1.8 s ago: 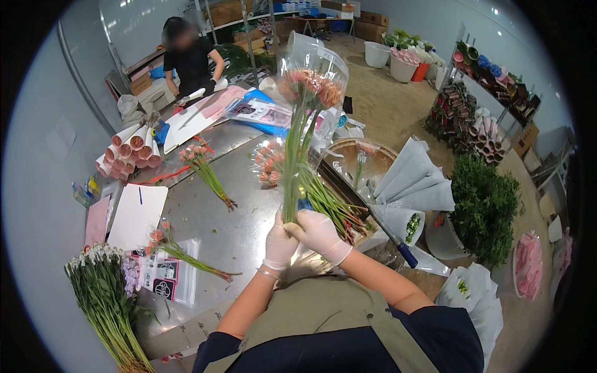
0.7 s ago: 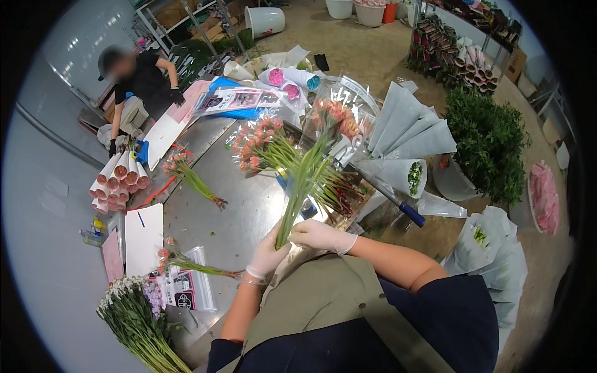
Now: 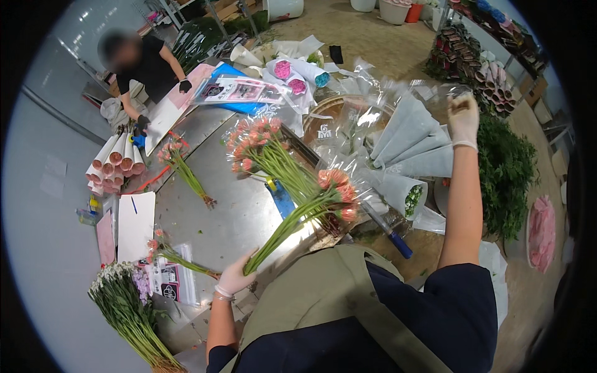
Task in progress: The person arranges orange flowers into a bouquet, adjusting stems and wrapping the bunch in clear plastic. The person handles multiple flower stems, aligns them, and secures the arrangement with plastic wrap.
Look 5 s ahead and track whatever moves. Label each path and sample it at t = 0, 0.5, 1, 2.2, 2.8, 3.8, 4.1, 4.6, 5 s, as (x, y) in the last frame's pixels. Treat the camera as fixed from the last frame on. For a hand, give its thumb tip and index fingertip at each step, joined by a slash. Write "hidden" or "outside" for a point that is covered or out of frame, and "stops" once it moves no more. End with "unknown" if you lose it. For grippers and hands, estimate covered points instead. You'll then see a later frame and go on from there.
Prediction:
bunch of orange gerberas: (303, 213) (286, 179) (280, 197) (252, 207) (238, 207) (231, 201) (233, 205) (236, 229) (217, 237)
clear plastic flower sleeve: (378, 117) (368, 137) (339, 157) stops
single orange gerbera stem: hidden hidden hidden (274, 213) (260, 216) (254, 217) (252, 217) (322, 148) (312, 129)
left hand: (256, 272)/(255, 249) (275, 269)/(275, 251) (289, 231)/(277, 210) (271, 239)/(262, 227) (258, 230)/(255, 222) (246, 222)/(241, 215) (249, 222)/(244, 215) (253, 246)/(244, 240) (236, 255)/(229, 244)
right hand: (468, 94)/(466, 103) (342, 179)/(334, 165) (280, 217)/(276, 206) (266, 220)/(273, 220) (265, 225)/(264, 220) (257, 233)/(259, 223) (255, 233)/(261, 227) (336, 99)/(339, 98) (304, 93)/(305, 90)

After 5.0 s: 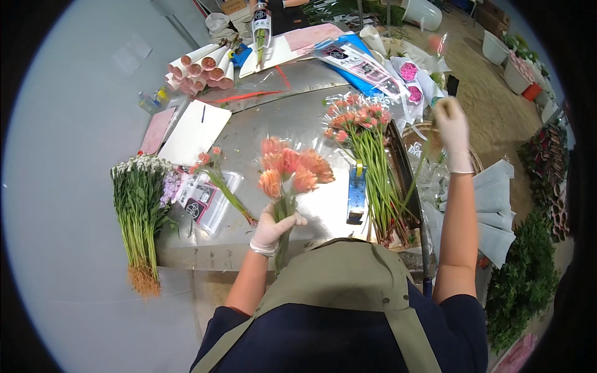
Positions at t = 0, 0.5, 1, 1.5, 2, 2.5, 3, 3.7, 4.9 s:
bunch of orange gerberas: (287, 188) (308, 203) (315, 201) (322, 205) (327, 187) (330, 179) (329, 187) (340, 183) (346, 176)
left hand: (296, 216)/(293, 201) (300, 224)/(310, 215) (302, 220)/(317, 213) (317, 209)/(333, 191) (321, 206)/(332, 200) (333, 200)/(332, 188) (317, 200)/(331, 193) (333, 205)/(334, 191) (334, 203)/(336, 180)
right hand: (438, 109)/(439, 106) (321, 212)/(315, 194) (323, 208)/(322, 192) (321, 211)/(319, 200) (339, 184)/(333, 190) (334, 194)/(340, 180) (341, 191)/(337, 188) (330, 203)/(333, 183) (346, 186)/(341, 176)

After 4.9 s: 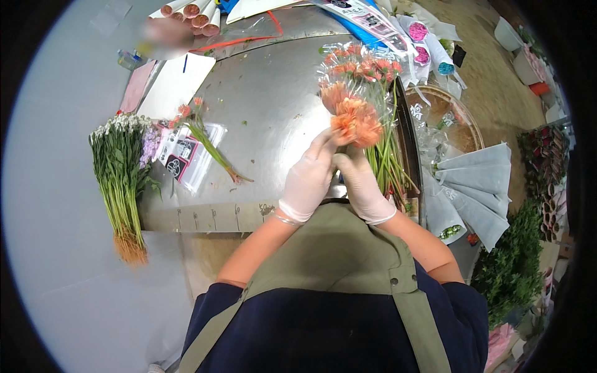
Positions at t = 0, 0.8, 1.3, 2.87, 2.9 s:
bunch of orange gerberas: (347, 135) (352, 147) (354, 147) (348, 162) (348, 162)
left hand: (330, 165)/(335, 139) (327, 194)/(328, 194) (323, 202)/(316, 205) (304, 184)/(312, 192) (303, 184)/(312, 191)
right hand: (346, 147)/(341, 134) (367, 143)/(345, 131) (371, 142)/(344, 135) (356, 168)/(337, 150) (355, 169)/(337, 150)

